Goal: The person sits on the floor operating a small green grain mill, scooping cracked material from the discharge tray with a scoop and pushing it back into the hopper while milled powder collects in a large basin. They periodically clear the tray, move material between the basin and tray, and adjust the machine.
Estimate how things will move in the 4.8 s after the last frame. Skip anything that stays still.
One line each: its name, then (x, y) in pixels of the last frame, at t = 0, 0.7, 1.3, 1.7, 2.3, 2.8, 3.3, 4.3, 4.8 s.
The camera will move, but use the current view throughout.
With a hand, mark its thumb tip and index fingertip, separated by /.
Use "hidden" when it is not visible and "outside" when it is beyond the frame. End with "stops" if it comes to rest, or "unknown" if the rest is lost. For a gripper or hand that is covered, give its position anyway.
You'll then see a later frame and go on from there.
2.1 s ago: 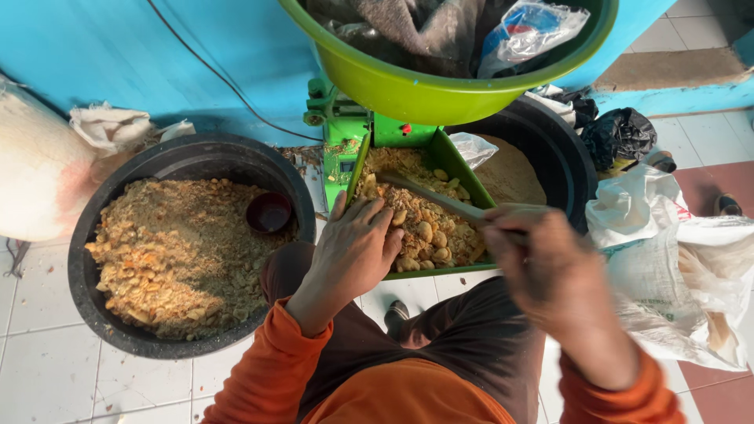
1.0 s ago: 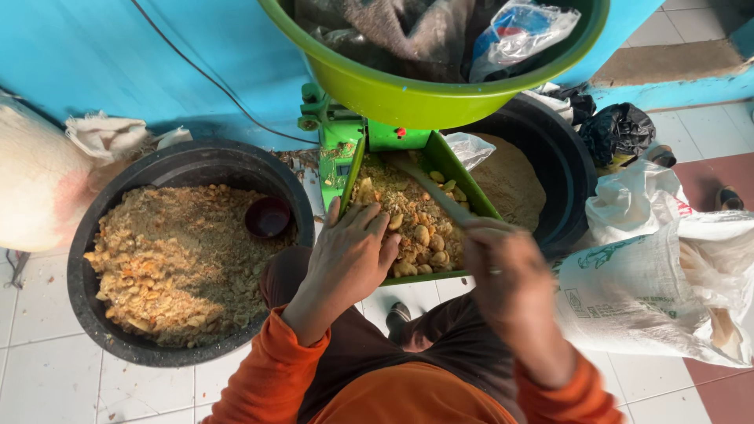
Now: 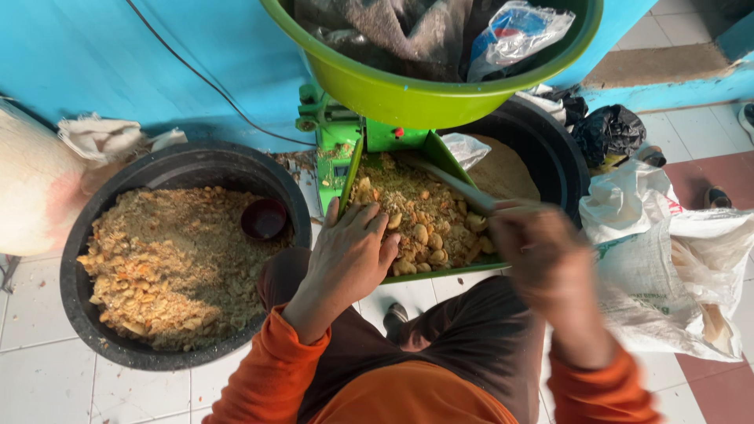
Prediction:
long flat wooden spatula: (459, 187) (478, 190) (466, 194) (438, 186) (435, 190) (428, 203) (460, 199) (448, 187) (544, 210)
right hand: (495, 223)/(506, 219) (525, 229)/(537, 221) (512, 238)/(521, 231) (460, 233)/(466, 223) (468, 233)/(475, 227) (464, 247)/(469, 240) (500, 242)/(505, 238) (478, 226)/(482, 217) (611, 230)/(626, 211)

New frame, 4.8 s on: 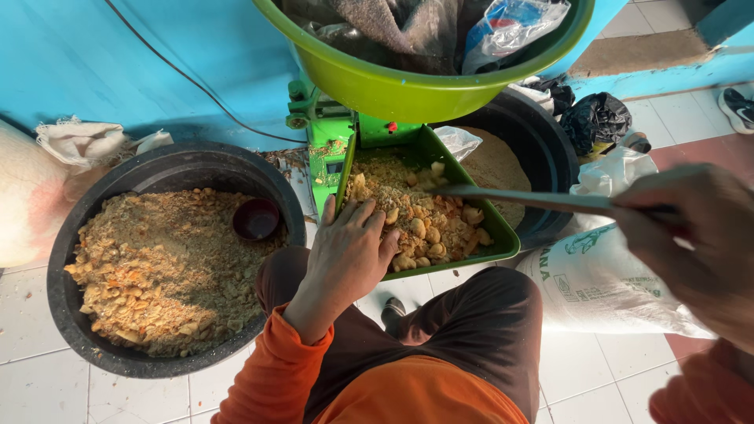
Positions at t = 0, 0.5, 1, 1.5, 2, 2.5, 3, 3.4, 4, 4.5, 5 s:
long flat wooden spatula: (542, 200) (481, 187) (443, 178) (423, 182) (487, 196) (458, 188) (438, 176) (534, 206) (469, 192) (499, 215) (455, 192)
left hand: (394, 234)/(379, 218) (394, 234)/(379, 216) (395, 236)/(379, 219) (394, 235)/(379, 218) (395, 235)/(381, 218) (394, 235)/(379, 218) (395, 236)/(382, 219) (395, 240)/(393, 231) (383, 215)/(392, 207) (399, 153)/(391, 142) (343, 190)/(349, 188)
right hand: (609, 217)/(623, 198) (514, 212)/(532, 204) (469, 219)/(476, 209) (447, 224)/(454, 216) (541, 236)/(558, 227) (489, 225)/(500, 219) (464, 216)/(469, 208) (604, 227)/(625, 218) (497, 218)/(515, 213) (537, 252)/(555, 249) (479, 232)/(490, 224)

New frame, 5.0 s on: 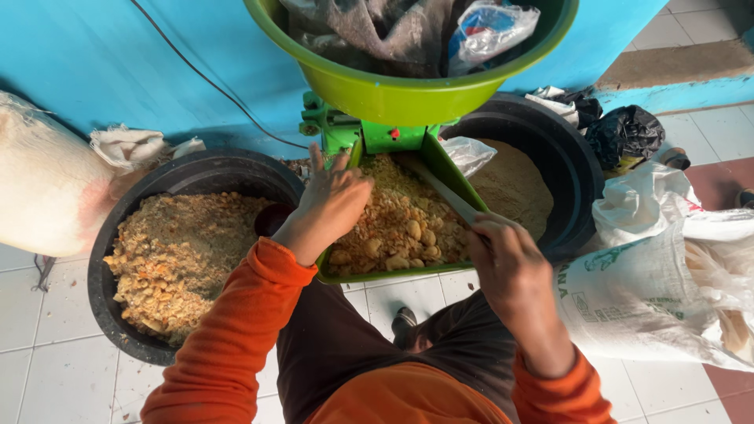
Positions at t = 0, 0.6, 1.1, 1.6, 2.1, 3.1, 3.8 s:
long flat wooden spatula: (449, 196) (442, 189) (497, 230) (438, 188) (460, 193) (449, 191) (444, 198)
left hand: (350, 194)/(356, 192) (355, 190)/(369, 186) (377, 170)/(394, 166) (375, 216)/(376, 203) (378, 223)/(379, 207) (375, 219)/(376, 212) (377, 220)/(377, 215)
right hand: (472, 236)/(482, 228) (466, 228)/(470, 221) (549, 280)/(567, 273) (459, 231)/(467, 223) (496, 230)/(502, 222) (476, 226)/(492, 222) (482, 235)/(496, 232)

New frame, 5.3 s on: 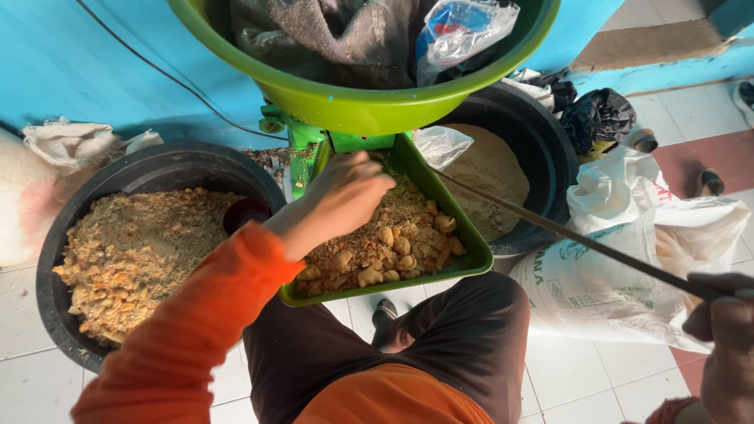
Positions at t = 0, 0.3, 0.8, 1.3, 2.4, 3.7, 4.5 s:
long flat wooden spatula: (571, 234) (568, 253) (474, 224) (422, 199) (392, 202) (420, 197) (433, 216)
left hand: (368, 193)/(384, 192) (365, 199)/(384, 206) (340, 226)/(353, 216) (332, 181)/(340, 180) (316, 215)/(312, 223) (317, 216)/(327, 212) (333, 205)/(324, 216)
right hand: (724, 304)/(700, 296) (711, 309)/(697, 308) (544, 283)/(560, 265) (455, 250)/(467, 244) (413, 252)/(420, 245) (456, 238)/(463, 233) (486, 264)/(497, 257)

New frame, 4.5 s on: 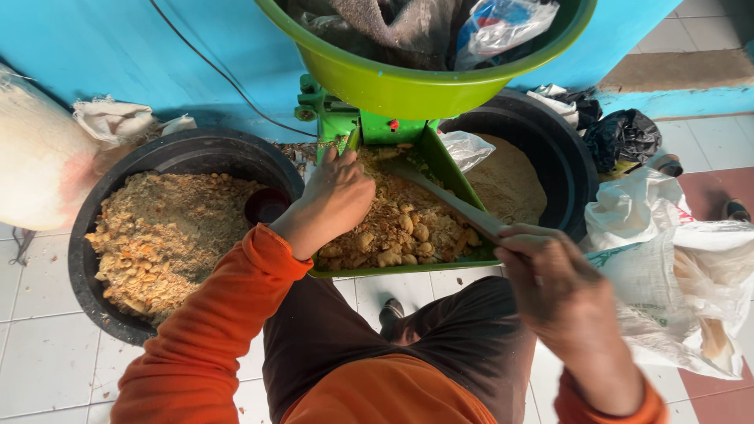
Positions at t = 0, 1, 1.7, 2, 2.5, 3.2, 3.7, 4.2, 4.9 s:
long flat wooden spatula: (456, 204) (411, 197) (435, 200) (458, 203) (448, 194) (482, 220) (442, 194) (455, 206) (407, 188)
left hand: (357, 193)/(347, 203) (382, 222)/(372, 211) (381, 224)/(374, 212) (382, 226)/(375, 214) (352, 174)/(352, 172) (352, 146)/(349, 150) (231, 248)/(230, 243) (208, 362)/(206, 340) (369, 223)/(362, 206)
right hand: (504, 254)/(516, 246) (428, 251)/(434, 243) (467, 247)/(476, 239) (494, 258)/(500, 251) (478, 240)/(484, 236) (520, 274)/(535, 269) (471, 240)/(478, 233) (507, 253)/(529, 242) (429, 237)/(434, 230)

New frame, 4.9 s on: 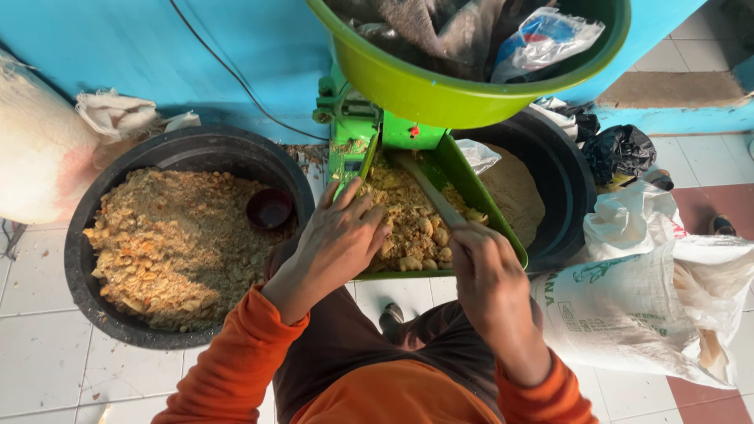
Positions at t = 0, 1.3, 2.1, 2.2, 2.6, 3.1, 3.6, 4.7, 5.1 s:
long flat wooden spatula: (432, 194) (493, 214) (460, 201) (463, 198) (471, 197) (485, 223) (456, 212) (468, 202) (481, 208)
left hand: (388, 227)/(380, 210) (417, 220)/(403, 223) (413, 211)/(387, 221) (413, 212)/(386, 221) (412, 215)/(387, 218) (401, 204)/(383, 200) (393, 206)/(374, 212) (396, 194)/(367, 203) (393, 193)/(367, 206)
right hand: (453, 243)/(460, 236) (534, 260)/(543, 252) (492, 249)/(499, 242) (491, 251)/(499, 244) (501, 240)/(506, 233) (534, 279)/(541, 267) (482, 258)/(490, 248) (493, 257)/(500, 248) (506, 252)/(515, 245)

